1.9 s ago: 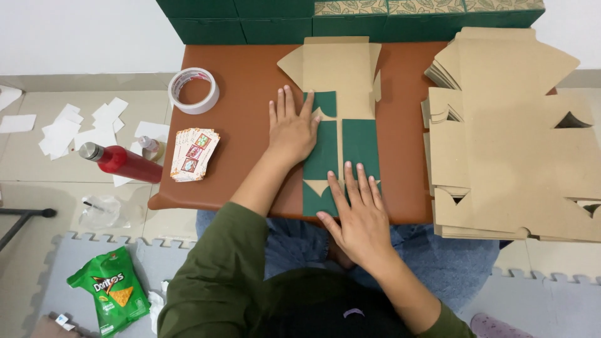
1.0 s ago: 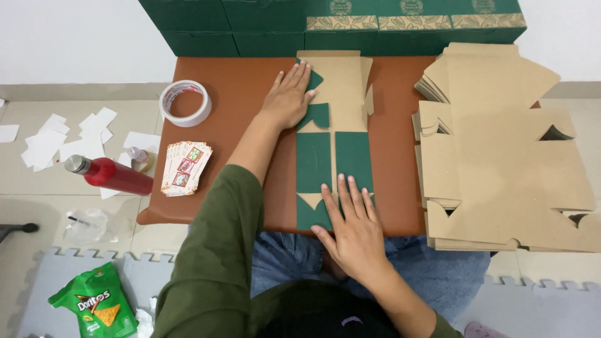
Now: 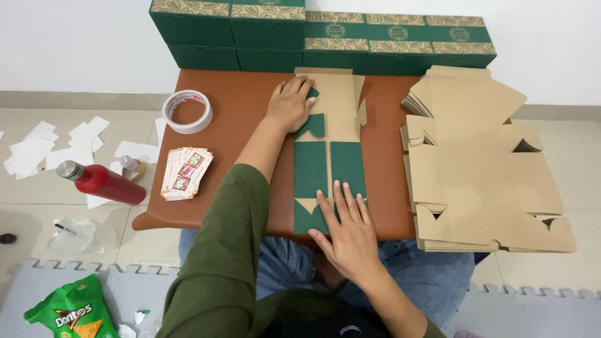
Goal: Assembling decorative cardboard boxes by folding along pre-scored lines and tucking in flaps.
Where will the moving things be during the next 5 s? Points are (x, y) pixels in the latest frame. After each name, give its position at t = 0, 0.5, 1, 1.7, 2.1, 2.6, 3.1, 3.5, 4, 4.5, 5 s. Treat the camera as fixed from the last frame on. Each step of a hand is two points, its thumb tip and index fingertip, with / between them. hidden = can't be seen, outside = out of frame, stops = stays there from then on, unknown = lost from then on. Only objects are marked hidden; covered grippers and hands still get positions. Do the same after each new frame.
green and kraft cardboard box: (329, 148) (319, 153) (312, 159) (304, 155) (301, 154) (295, 155) (295, 155) (300, 163) (312, 167) (306, 160) (305, 162)
left hand: (315, 97)/(312, 81) (278, 118)/(264, 112) (302, 183)/(308, 155) (314, 187)/(315, 184) (314, 188)/(314, 187) (312, 187)/(311, 192) (326, 213)/(319, 212) (317, 232)/(294, 227) (294, 253)/(299, 234) (283, 247)/(285, 238) (280, 232)/(275, 232)
right hand: (308, 232)/(317, 192) (375, 232)/(376, 202) (360, 239)/(368, 232) (347, 221)/(345, 220) (345, 213)/(343, 212) (325, 214)/(322, 209) (363, 203)/(351, 198) (386, 205)/(378, 201) (318, 273)/(317, 255) (329, 216)/(324, 209) (308, 211)/(309, 210)

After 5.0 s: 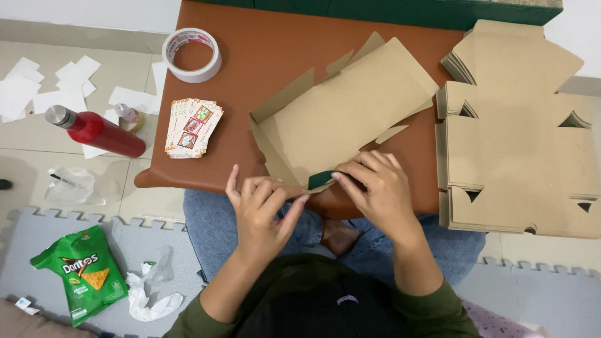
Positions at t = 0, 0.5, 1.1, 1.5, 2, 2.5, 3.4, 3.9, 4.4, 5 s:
green and kraft cardboard box: (338, 117) (335, 116) (336, 120) (337, 116) (337, 114) (344, 111) (333, 111) (354, 112) stops
left hand: (305, 195)/(300, 195) (296, 194)/(292, 194) (292, 182)/(293, 180) (300, 174)/(305, 171) (309, 170)/(306, 170) (309, 172)/(303, 177) (282, 160)/(285, 142) (331, 203)/(340, 179) (328, 169)/(326, 161) (326, 164)/(320, 162)
right hand: (336, 174)/(337, 172) (328, 166)/(329, 167) (335, 169)/(313, 168) (341, 167)/(313, 162) (389, 158)/(380, 145) (358, 159)/(351, 156) (358, 159)/(345, 155) (375, 179)/(375, 150) (363, 187)/(362, 182) (369, 173)/(366, 167)

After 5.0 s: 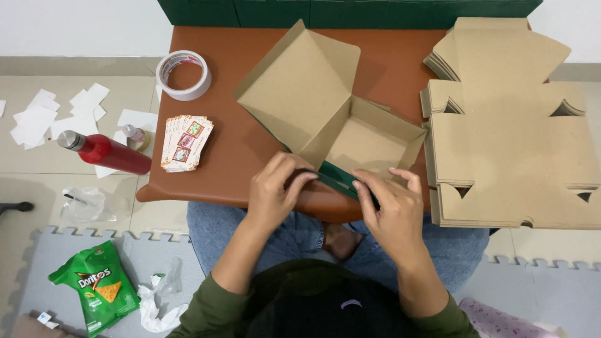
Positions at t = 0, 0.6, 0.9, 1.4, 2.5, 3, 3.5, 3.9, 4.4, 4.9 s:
green and kraft cardboard box: (338, 127) (343, 127) (348, 121) (343, 121) (347, 120) stops
small printed card: (188, 142) (188, 142) (188, 142) (188, 142) (188, 142) (190, 141) (187, 129) (337, 178) (342, 158) (341, 157)
left hand: (316, 173)/(310, 171) (329, 171)/(336, 167) (322, 164)/(330, 158) (318, 166)/(329, 159) (209, 150)/(187, 137) (195, 143)/(192, 143) (194, 145)/(191, 132) (324, 191)/(329, 185) (324, 142)/(324, 151) (315, 150)/(314, 159)
right hand: (357, 180)/(354, 174) (352, 184)/(347, 181) (335, 195)/(337, 174) (345, 195)/(343, 188) (362, 198)/(355, 189) (360, 197)/(354, 187) (358, 196)/(351, 185) (359, 187)/(353, 189) (354, 144)/(359, 151) (352, 148)/(357, 159)

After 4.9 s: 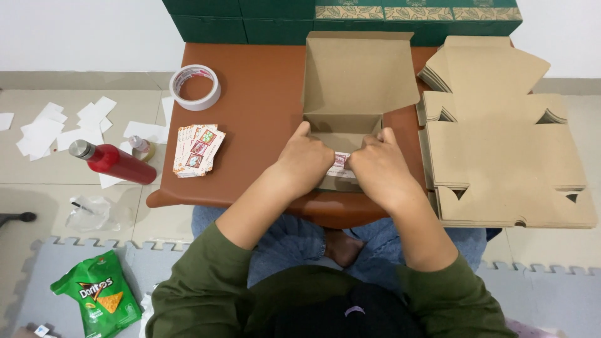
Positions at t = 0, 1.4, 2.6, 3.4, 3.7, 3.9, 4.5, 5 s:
green and kraft cardboard box: (347, 124) (347, 146) (345, 147) (347, 152) (346, 151) (340, 149) (338, 148) (357, 103)
left hand: (316, 157)/(316, 166) (288, 154)/(304, 129) (306, 183)/(306, 167) (306, 184)/(302, 182) (305, 185)/(302, 180) (305, 186)/(302, 178) (304, 191)/(305, 185) (316, 145)/(321, 125)
right hand: (352, 155)/(357, 165) (399, 154)/(391, 129) (383, 186)/(386, 168) (384, 195)/(383, 187) (385, 192)/(382, 189) (383, 188)/(383, 181) (383, 189)/(378, 179) (402, 142)/(396, 134)

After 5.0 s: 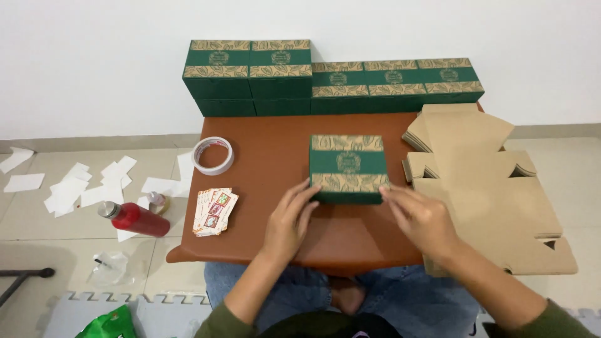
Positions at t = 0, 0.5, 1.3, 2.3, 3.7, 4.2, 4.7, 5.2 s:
green and kraft cardboard box: (348, 167) (352, 58) (345, 56) (348, 76) stops
green and kraft cardboard box blank: (477, 183) (477, 183) (477, 183) (477, 183) (477, 183) (488, 174) (355, 182) (335, 180)
left hand: (315, 202)/(318, 185) (323, 83)/(324, 67) (316, 76)/(316, 66) (352, 221)/(353, 194) (429, 231)/(417, 189) (430, 240)/(416, 193) (328, 260)/(307, 222) (279, 241)/(283, 243)
right hand: (392, 199)/(385, 192) (386, 83)/(381, 75) (376, 80)/(375, 63) (358, 232)/(364, 203) (443, 235)/(448, 216) (480, 234)/(480, 226) (348, 248)/(347, 247) (359, 249)/(350, 239)

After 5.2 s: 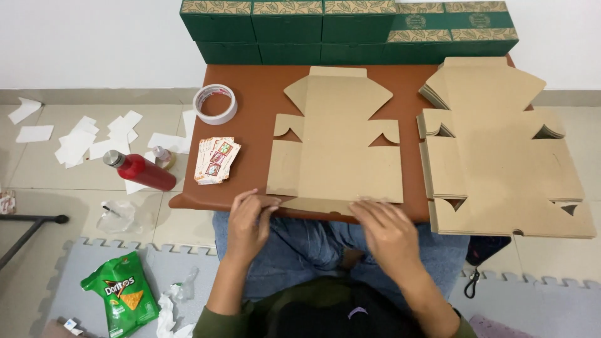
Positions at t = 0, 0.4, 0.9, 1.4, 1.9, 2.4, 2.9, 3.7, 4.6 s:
green and kraft cardboard box blank: (336, 143) (325, 135) (328, 138) (329, 135) (333, 134) (331, 131) (333, 151) (332, 152) (328, 152)
left hand: (277, 204)/(281, 205) (276, 175)/(280, 163) (288, 179)/(291, 169) (283, 176)/(288, 169) (278, 172)/(285, 164) (282, 169)/(280, 156) (291, 224)/(294, 179) (282, 164)/(273, 174) (277, 165)/(279, 151)
right hand: (359, 214)/(350, 203) (377, 173)/(383, 156) (342, 188)/(340, 167) (315, 196)/(320, 164) (317, 195)/(328, 160) (337, 192)/(344, 158) (369, 224)/(378, 180) (387, 165)/(412, 137) (277, 214)/(286, 173)

